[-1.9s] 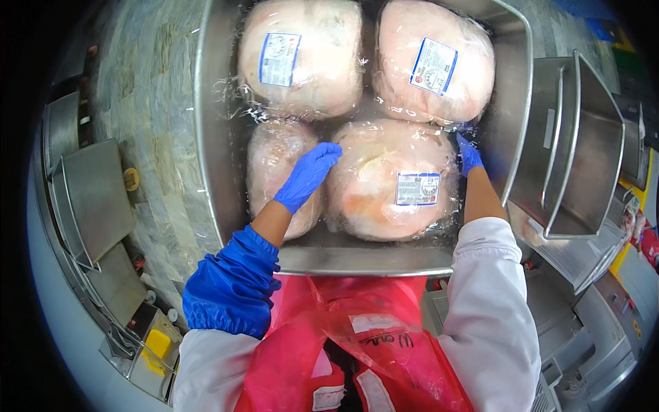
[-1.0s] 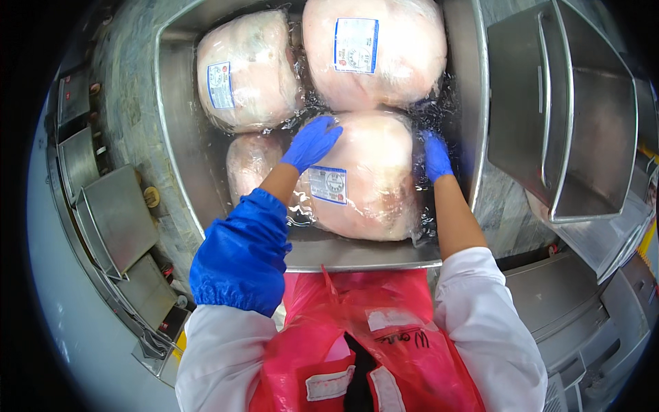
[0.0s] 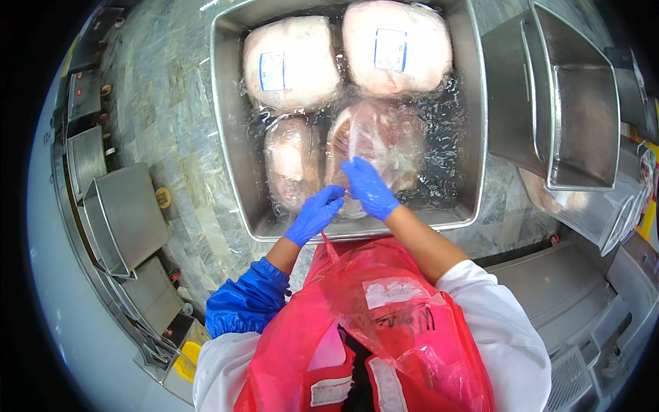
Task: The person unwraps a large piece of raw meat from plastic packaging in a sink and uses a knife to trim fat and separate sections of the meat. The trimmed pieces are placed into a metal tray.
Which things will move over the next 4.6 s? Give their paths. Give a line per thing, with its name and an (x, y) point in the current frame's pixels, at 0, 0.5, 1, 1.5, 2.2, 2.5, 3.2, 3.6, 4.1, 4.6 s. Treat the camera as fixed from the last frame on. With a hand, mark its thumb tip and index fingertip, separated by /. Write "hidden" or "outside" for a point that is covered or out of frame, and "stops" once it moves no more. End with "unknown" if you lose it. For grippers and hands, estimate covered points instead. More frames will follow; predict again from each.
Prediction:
large raw pork leg: (375, 152) (380, 151) (378, 151) (379, 154) (376, 162) (376, 161) (376, 162) (388, 146) (383, 151) (380, 157)
clear plastic wrap: (367, 154) (386, 179) (387, 168) (377, 162) (375, 213) (379, 214) (379, 213) (374, 160) (357, 187) (372, 184)
left hand: (341, 201)/(342, 191) (364, 212)/(368, 190) (376, 201)/(377, 190) (354, 188)/(353, 175) (387, 240)/(387, 234) (389, 237)/(390, 229) (375, 231)/(379, 221) (358, 170)/(370, 153) (353, 198)/(356, 182) (352, 200)/(345, 198)
right hand: (346, 168)/(347, 172) (410, 193)/(412, 201) (408, 161)/(406, 146) (413, 175)/(419, 173) (372, 144)/(376, 132) (348, 136)/(348, 134) (431, 139)/(426, 133) (418, 190)/(416, 162) (405, 230)/(409, 225) (418, 185)/(417, 172)

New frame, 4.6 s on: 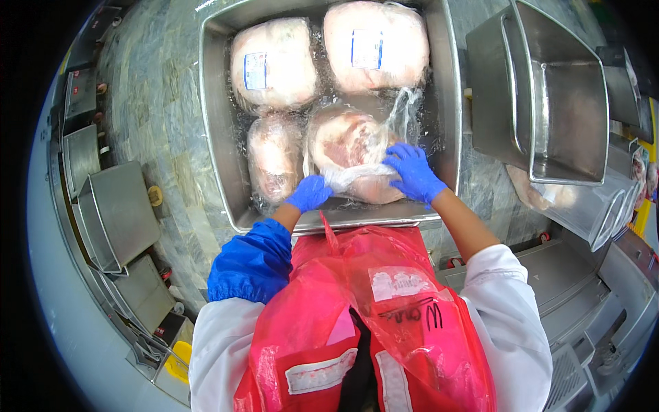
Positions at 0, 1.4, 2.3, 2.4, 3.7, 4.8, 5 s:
large raw pork leg: (355, 151) (358, 145) (363, 139) (364, 138) (360, 141) stops
clear plastic wrap: (348, 177) (341, 184) (312, 192) (313, 192) (313, 162) (373, 191) (362, 184)
left hand: (330, 194)/(324, 192) (314, 201)/(315, 190) (285, 221)/(280, 215) (287, 219)/(282, 212) (289, 193)/(284, 188) (359, 189)/(362, 184) (349, 181)/(355, 177)
right hand: (392, 177)/(390, 164) (380, 181)/(371, 178) (385, 179)/(375, 172) (384, 179)/(373, 172) (367, 175)/(358, 167) (387, 194)/(389, 184) (383, 196)/(391, 193)

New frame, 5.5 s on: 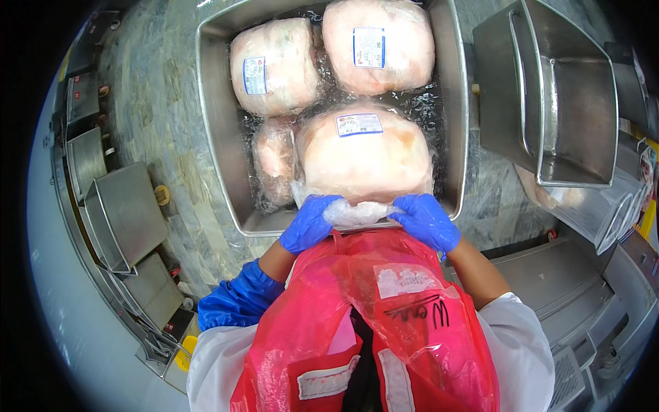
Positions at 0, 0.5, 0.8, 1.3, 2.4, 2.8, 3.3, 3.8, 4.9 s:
large raw pork leg: (364, 152) (375, 142) (369, 141) (373, 140) (381, 161) (370, 158) (366, 148) (365, 154) (380, 142)
clear plastic wrap: (356, 212) (312, 180) (297, 184) (256, 223) (287, 199) (341, 204) (335, 227) (324, 223) (310, 199)
left hand: (339, 212)/(345, 207) (343, 193)/(347, 167) (312, 195)/(313, 175) (228, 260)/(244, 254) (248, 210)/(242, 189) (354, 236)/(360, 215) (334, 257)/(341, 242) (323, 252)/(330, 236) (322, 232)/(324, 199)
right hand: (392, 216)/(394, 212) (329, 178)/(331, 167) (344, 199)/(331, 178) (367, 198)/(348, 170) (376, 243)/(383, 245) (354, 243)/(356, 241) (366, 165)/(344, 164) (388, 178)/(391, 173) (378, 180)/(370, 144)

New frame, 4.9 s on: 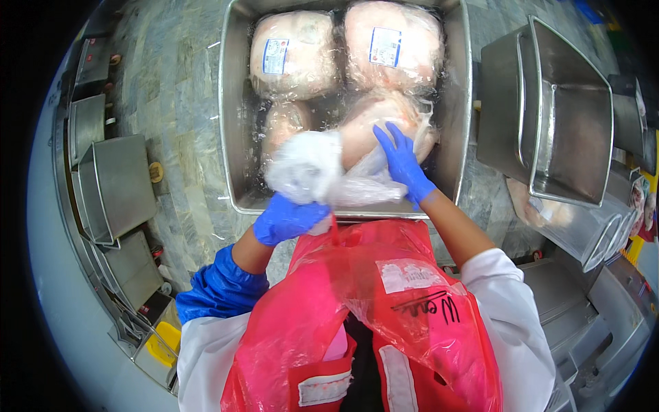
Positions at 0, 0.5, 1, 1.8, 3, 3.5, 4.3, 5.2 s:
large raw pork leg: (385, 134) (373, 138) (371, 138) (361, 137) (391, 138) (376, 140) (369, 147) (364, 143)
clear plastic wrap: (317, 171) (343, 171) (332, 164) (321, 190) (236, 133) (193, 171) (345, 202) (272, 183)
left hand: (325, 206)/(332, 173) (337, 194)/(337, 179) (338, 184)/(341, 167) (336, 221)/(334, 201) (225, 169)/(218, 132) (157, 190)/(148, 166) (345, 228)/(353, 203) (254, 224)/(243, 197)
right hand: (379, 171)/(376, 135) (383, 194)/(384, 193) (360, 188)/(359, 178) (362, 169)/(357, 149) (354, 180)/(357, 155) (379, 213)/(374, 206) (386, 220)/(373, 208) (402, 165)/(401, 163)

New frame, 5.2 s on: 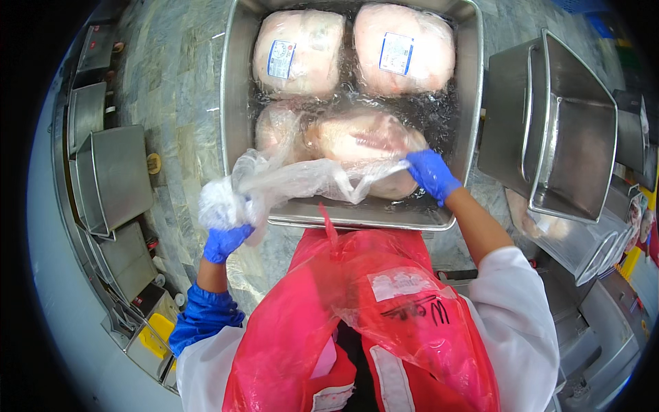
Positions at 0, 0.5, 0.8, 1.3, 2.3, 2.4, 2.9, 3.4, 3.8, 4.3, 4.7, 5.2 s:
large raw pork leg: (369, 149) (383, 164) (392, 151) (382, 141) (384, 147) (384, 146) (386, 141) (372, 138) (363, 137) (398, 161) (392, 158) (378, 157)
clear plastic wrap: (273, 185) (330, 190) (332, 181) (252, 244) (250, 234) (252, 230) (334, 178) (370, 196) (410, 170) (349, 97) (229, 155) (211, 140)
left hand: (253, 227)/(243, 198) (330, 210)/(339, 194) (313, 202)/(312, 175) (229, 269)/(218, 259) (232, 267)/(215, 250) (246, 258)/(228, 238) (347, 197)/(344, 177) (395, 213)/(400, 200) (419, 193)/(424, 183) (354, 95)/(364, 79) (162, 197)/(170, 137) (135, 183)/(132, 137)
right hand: (405, 174)/(405, 172) (401, 256)/(406, 255) (434, 235)/(442, 235) (377, 190)/(363, 171) (381, 194)/(377, 191) (386, 196)/(382, 192) (408, 205)/(399, 200) (412, 215)/(404, 206) (462, 174)/(471, 164) (445, 150)/(445, 146) (378, 148)/(389, 127) (390, 108)/(387, 105)

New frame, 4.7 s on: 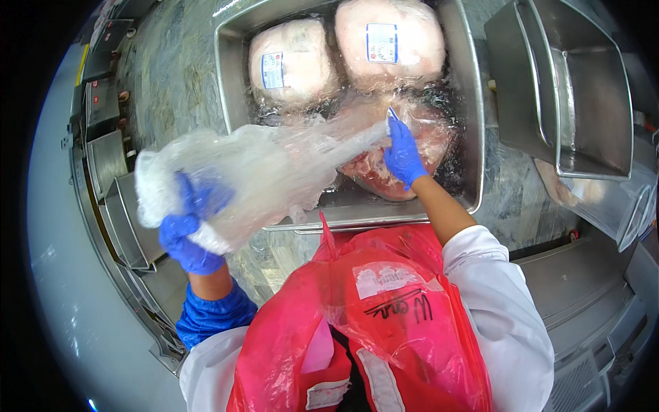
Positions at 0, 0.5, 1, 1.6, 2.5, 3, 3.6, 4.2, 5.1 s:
large raw pork leg: (395, 147) (380, 150) (387, 130) (372, 145) (372, 149) (381, 144) (375, 150) (357, 156) (380, 146)
clear plastic wrap: (237, 177) (219, 166) (312, 148) (339, 169) (343, 129) (315, 136) (296, 156) (276, 162) (253, 171)
left hand: (178, 224)/(179, 172) (155, 216)/(147, 178) (295, 166)/(296, 154) (361, 195)/(366, 175) (368, 147)/(367, 136) (337, 143)/(335, 130) (305, 172)/(305, 159) (286, 176)/(287, 168) (215, 205)/(208, 174)
right hand: (388, 141)/(393, 118) (389, 99)/(386, 97) (408, 118)/(405, 117) (374, 176)/(365, 168) (388, 163)/(389, 148) (375, 187)/(389, 179) (457, 183)/(461, 189) (335, 155)/(338, 106) (393, 124)/(387, 119)

